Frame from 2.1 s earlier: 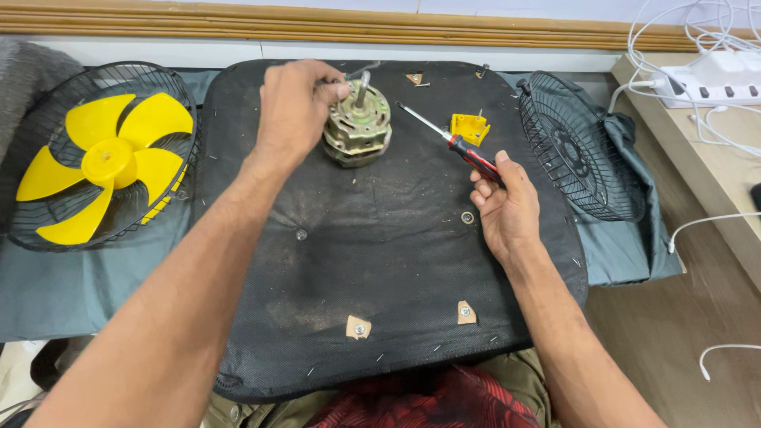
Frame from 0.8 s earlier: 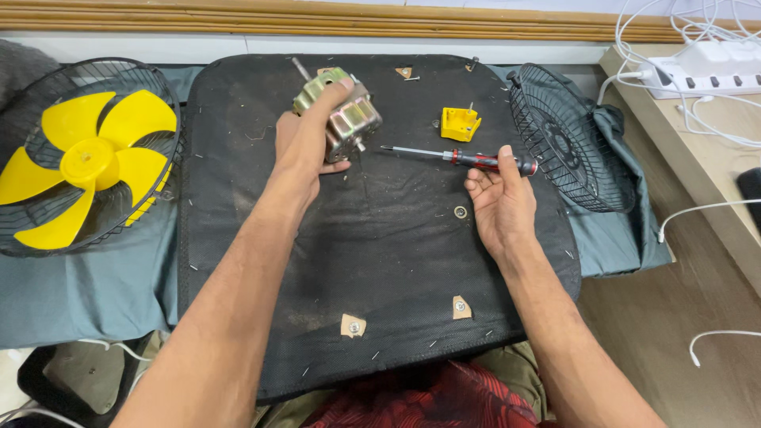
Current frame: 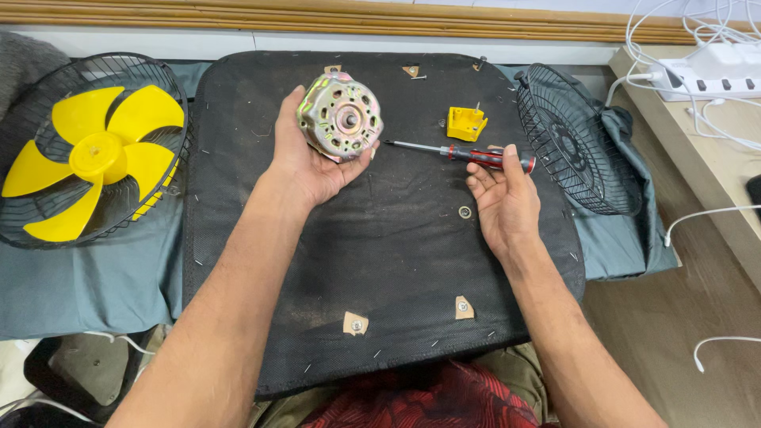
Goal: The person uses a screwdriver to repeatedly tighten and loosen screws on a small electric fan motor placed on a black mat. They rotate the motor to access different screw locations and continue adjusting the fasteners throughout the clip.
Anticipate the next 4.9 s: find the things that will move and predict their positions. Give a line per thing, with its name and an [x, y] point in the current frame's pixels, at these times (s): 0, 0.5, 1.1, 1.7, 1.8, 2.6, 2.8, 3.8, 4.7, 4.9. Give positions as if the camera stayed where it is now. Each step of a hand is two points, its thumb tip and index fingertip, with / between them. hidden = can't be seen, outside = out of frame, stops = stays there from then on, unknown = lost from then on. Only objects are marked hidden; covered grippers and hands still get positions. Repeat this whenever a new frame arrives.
metal electric fan motor: [340, 117] [313, 118] [343, 121] [322, 122] [314, 121] [313, 112] stops
red and black screwdriver: [458, 152] [457, 154] [471, 139] [450, 154] [446, 158] [404, 117] [403, 115] [400, 114] [400, 123] [400, 121]
left hand: [297, 91]/[354, 107] [274, 102]/[348, 113] [337, 104]/[313, 118] [318, 105]/[257, 60] [327, 108]/[289, 71] [337, 121]/[294, 78] [338, 120]/[299, 79] [333, 123]/[302, 82] [335, 121]/[295, 76] [336, 120]/[301, 80]
right hand: [515, 148]/[492, 153] [514, 148]/[493, 154] [531, 149]/[507, 151] [506, 152]/[489, 155] [502, 155]/[486, 155] [460, 118]/[448, 121] [457, 115]/[448, 120] [434, 141]/[444, 121] [462, 118]/[437, 139] [453, 123]/[446, 130]

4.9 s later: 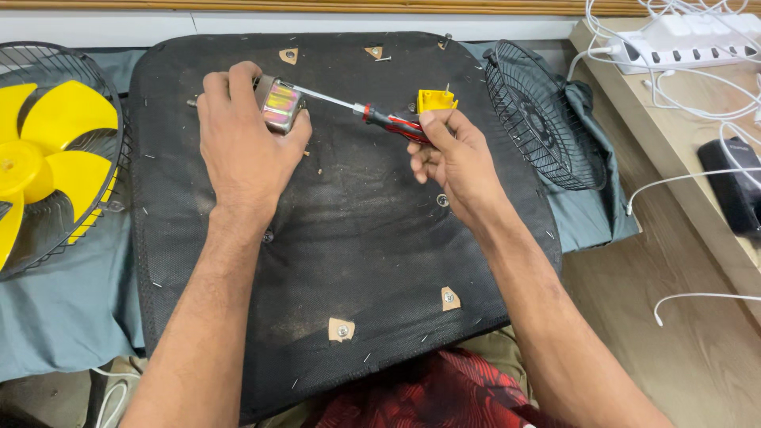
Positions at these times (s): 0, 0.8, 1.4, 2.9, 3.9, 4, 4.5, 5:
red and black screwdriver: [371, 114] [372, 106] [371, 110] [372, 121] [371, 124] [370, 123] [363, 136] [403, 105]
left hand: [301, 117]/[257, 73] [300, 116]/[256, 69] [299, 118]/[255, 70] [302, 121]/[259, 71] [301, 122]/[256, 73] [301, 123]/[257, 72] [300, 123]/[257, 75] [301, 122]/[242, 65]
right hand: [427, 115]/[420, 122] [428, 114]/[427, 107] [432, 105]/[424, 121] [442, 111]/[419, 128] [436, 116]/[410, 138] [430, 112]/[411, 142] [403, 135]/[400, 154] [446, 125]/[419, 127]

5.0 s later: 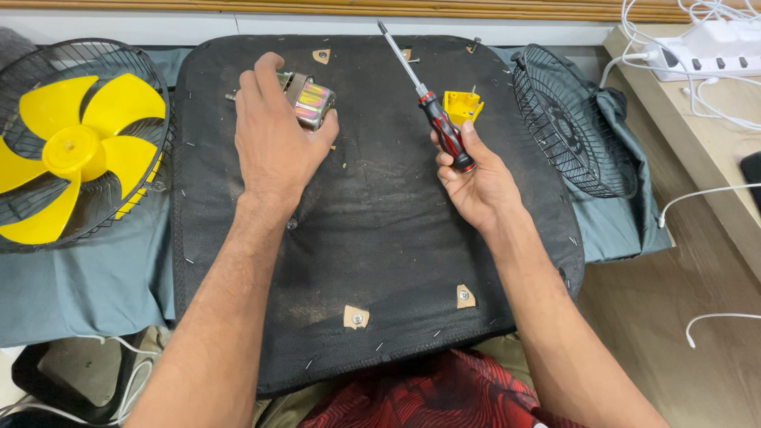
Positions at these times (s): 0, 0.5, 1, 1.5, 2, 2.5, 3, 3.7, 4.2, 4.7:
red and black screwdriver: [428, 101] [397, 123] [397, 123] [403, 101] [401, 103] [404, 100] [403, 99] [401, 103] [403, 95] [401, 92]
left hand: [330, 115]/[279, 59] [328, 116]/[290, 70] [329, 118]/[293, 68] [331, 117]/[286, 63] [329, 121]/[290, 71] [331, 119]/[288, 64] [330, 116]/[284, 60] [329, 117]/[287, 60] [331, 120]/[292, 68] [328, 121]/[286, 70]
right hand: [470, 122]/[443, 124] [446, 124]/[431, 133] [445, 129]/[436, 131] [479, 91]/[463, 102] [461, 90]/[452, 99] [472, 96]/[450, 100] [454, 107]/[453, 95] [449, 105]/[453, 107] [450, 106]/[463, 84] [454, 81]/[459, 84]

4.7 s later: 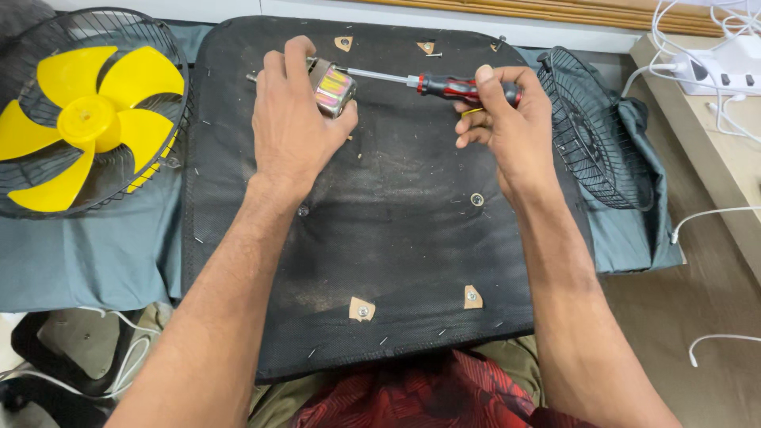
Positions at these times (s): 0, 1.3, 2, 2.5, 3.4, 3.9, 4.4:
right hand: [482, 76]/[486, 79] [479, 76]/[488, 55] [485, 85]/[498, 58] [479, 66]/[489, 53] [482, 70]/[485, 76] [482, 84]/[495, 68] [492, 77]/[496, 67]

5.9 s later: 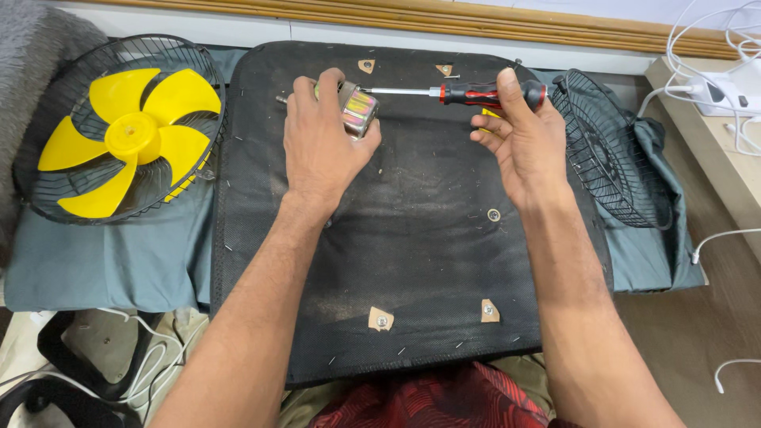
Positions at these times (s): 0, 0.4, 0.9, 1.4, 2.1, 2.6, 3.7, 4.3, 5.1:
metal electric fan motor: [352, 108] [350, 110] [349, 109] [354, 108] [354, 110] [353, 110] [336, 116] [339, 118] [345, 104]
red and black screwdriver: [448, 93] [447, 97] [444, 104] [448, 102] [450, 93] [447, 90] [491, 98] [468, 157] [469, 159]
left hand: [371, 126]/[339, 78] [372, 127]/[341, 80] [370, 126]/[338, 79] [373, 124]/[343, 77] [373, 126]/[341, 75] [372, 128]/[340, 77] [349, 152]/[304, 102] [373, 162]/[294, 103] [347, 95]/[303, 107]
right hand: [506, 76]/[502, 88] [503, 84]/[500, 92] [500, 96]/[487, 116] [493, 94]/[492, 102] [501, 96]/[503, 82] [498, 90]/[499, 80] [556, 88]/[535, 97] [527, 136]/[515, 148] [525, 143]/[511, 155]

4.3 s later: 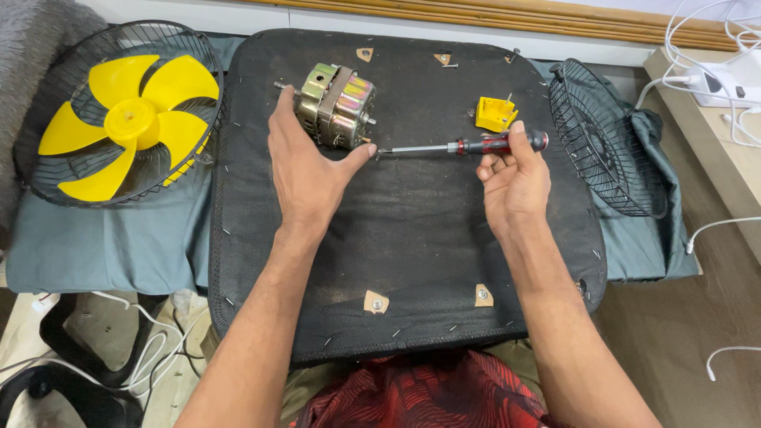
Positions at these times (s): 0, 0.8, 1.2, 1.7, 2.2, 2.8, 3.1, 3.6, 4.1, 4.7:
metal electric fan motor: [335, 106] [341, 91] [338, 109] [348, 111] [336, 109] [336, 109] [338, 108] [336, 109] stops
red and black screwdriver: [464, 146] [465, 148] [467, 147] [474, 136] [434, 124] [435, 119] [437, 118] [437, 113] [433, 114] [429, 110]
left hand: [369, 150]/[290, 90] [342, 82]/[300, 95] [356, 90]/[297, 79] [333, 74]/[312, 83] [315, 114]/[292, 96] [317, 120]/[294, 105] [320, 115]/[295, 102] [316, 118]/[297, 110] [313, 115]/[295, 109] [309, 118]/[284, 114]
right hand: [522, 124]/[511, 137] [521, 132]/[507, 144] [522, 131]/[507, 143] [532, 127]/[513, 133] [492, 115]/[478, 118] [489, 107]/[477, 104] [484, 113]/[482, 99] [494, 104]/[489, 97] [484, 105]/[482, 91] [496, 89]/[480, 88]

